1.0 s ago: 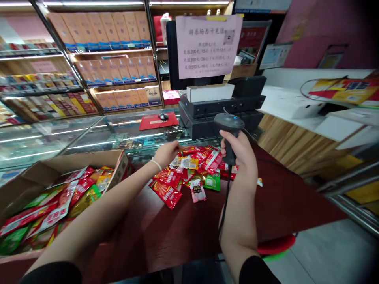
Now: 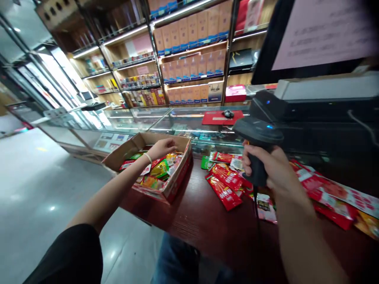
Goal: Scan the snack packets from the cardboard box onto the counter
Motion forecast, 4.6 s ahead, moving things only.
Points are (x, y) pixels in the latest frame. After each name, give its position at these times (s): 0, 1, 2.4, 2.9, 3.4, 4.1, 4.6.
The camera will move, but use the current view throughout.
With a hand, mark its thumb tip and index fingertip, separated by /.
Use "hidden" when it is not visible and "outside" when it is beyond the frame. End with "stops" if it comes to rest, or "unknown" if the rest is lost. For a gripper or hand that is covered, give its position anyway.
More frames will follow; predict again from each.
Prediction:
black barcode scanner: (258, 144) (222, 155) (250, 152) (255, 151) (262, 151) hidden outside
green snack pouch: hidden hidden (172, 141) (195, 140) (201, 144) (332, 178) (321, 185)
left hand: (177, 148)/(177, 147) (162, 180)/(164, 165) (170, 131)/(173, 135) (195, 145)/(192, 143) (202, 148)/(200, 146) (313, 180)/(319, 177) (302, 172)/(301, 168)
right hand: (244, 147)/(245, 148) (212, 159)/(218, 164) (238, 154)/(237, 155) (245, 157)/(250, 158) (253, 157)/(258, 156) unknown

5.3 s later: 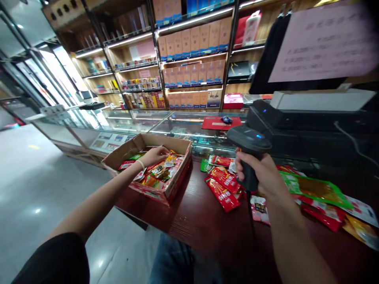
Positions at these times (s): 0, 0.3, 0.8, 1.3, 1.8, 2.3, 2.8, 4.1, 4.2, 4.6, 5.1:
black barcode scanner: (249, 150) (213, 162) (208, 166) (218, 161) (236, 157) (275, 168) (279, 178) outside outside outside (375, 188)
green snack pouch: hidden hidden hidden (162, 160) (174, 144) (218, 156) (214, 174) (258, 179) (273, 187) (357, 229) (357, 229)
left hand: (169, 156)/(169, 154) (168, 172)/(168, 167) (166, 180)/(165, 177) (163, 157)/(162, 160) (168, 139)/(171, 137) (215, 152)/(215, 150) (223, 168)/(225, 170) (264, 172)/(261, 165) unknown
right hand: (236, 154)/(238, 155) (203, 166)/(210, 173) (199, 170)/(203, 174) (209, 166)/(212, 170) (225, 161)/(226, 163) (264, 168)/(265, 178) (269, 176)/(270, 186) outside outside outside (356, 180)/(350, 192)

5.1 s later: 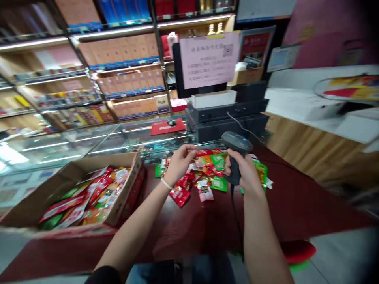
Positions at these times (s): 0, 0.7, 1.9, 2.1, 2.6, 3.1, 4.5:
black barcode scanner: (236, 151) (113, 175) (113, 177) (128, 184) (178, 204) (199, 227) (305, 201)
white and red snack packet: hidden hidden (38, 181) outside (18, 281) (113, 225) (241, 164)
left hand: (197, 152)/(197, 149) (60, 191)/(61, 186) (78, 171)/(80, 171) (67, 174)/(74, 171) (114, 187)/(117, 190) (145, 176)/(148, 177) (231, 163)/(226, 160)
right hand: (228, 150)/(230, 158) (102, 182)/(115, 184) (102, 181)/(113, 185) (116, 190)/(127, 193) (167, 210)/(175, 217) (188, 241)/(193, 216) (294, 198)/(296, 208)

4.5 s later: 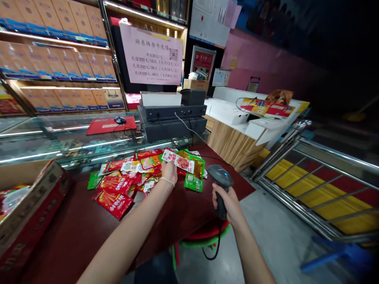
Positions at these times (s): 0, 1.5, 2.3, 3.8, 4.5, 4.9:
black barcode scanner: (220, 185) (51, 195) outside (120, 203) (199, 181) (222, 180)
white and red snack packet: (178, 161) (186, 183) stops
green snack pouch: hidden hidden outside (84, 206) (158, 173) (170, 168)
left hand: (175, 161)/(171, 158) outside outside (92, 203)/(91, 206) (156, 175)/(152, 175) unknown
right hand: (214, 184)/(216, 191) (26, 204)/(54, 207) outside (108, 216)/(119, 217) (191, 182)/(195, 187) (214, 180)/(218, 187)

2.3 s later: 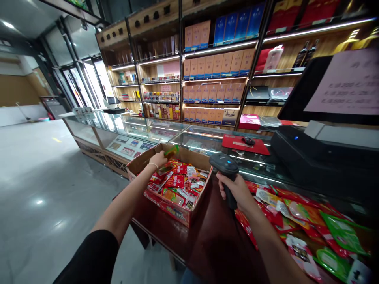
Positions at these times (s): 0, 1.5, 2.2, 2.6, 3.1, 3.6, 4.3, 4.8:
black barcode scanner: (226, 172) (314, 258) outside hidden outside (255, 192) (197, 168) (202, 173)
green snack pouch: (169, 153) (240, 213) (346, 249) (376, 260) outside stops
left hand: (168, 160)/(166, 158) (250, 217)/(251, 221) (354, 254)/(335, 245) unknown
right hand: (217, 174)/(219, 180) (301, 263)/(305, 273) outside unknown

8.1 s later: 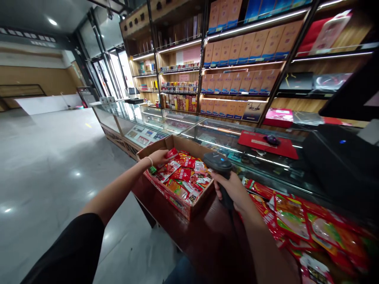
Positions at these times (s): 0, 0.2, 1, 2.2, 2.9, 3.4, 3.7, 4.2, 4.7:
black barcode scanner: (220, 171) (235, 170) (256, 175) outside (274, 183) (250, 184) (259, 185) (263, 191) (309, 246)
long red snack packet: (170, 155) (182, 148) (206, 145) (318, 218) stops
long red snack packet: hidden hidden hidden hidden (184, 173) (185, 172) (184, 158) (194, 155) (228, 173)
left hand: (171, 162)/(169, 158) (184, 147)/(184, 146) (209, 147)/(205, 144) (310, 183)/(309, 178) (192, 162)/(191, 161) (179, 181)/(188, 170) (190, 154)/(190, 149) (191, 146)/(191, 145) (221, 165)/(219, 160)
right hand: (211, 172)/(215, 178) (224, 171)/(227, 176) (246, 178)/(251, 182) outside (261, 184)/(260, 188) (238, 186)/(245, 196) (246, 186)/(247, 191) (251, 194)/(256, 193) (292, 256)/(290, 237)

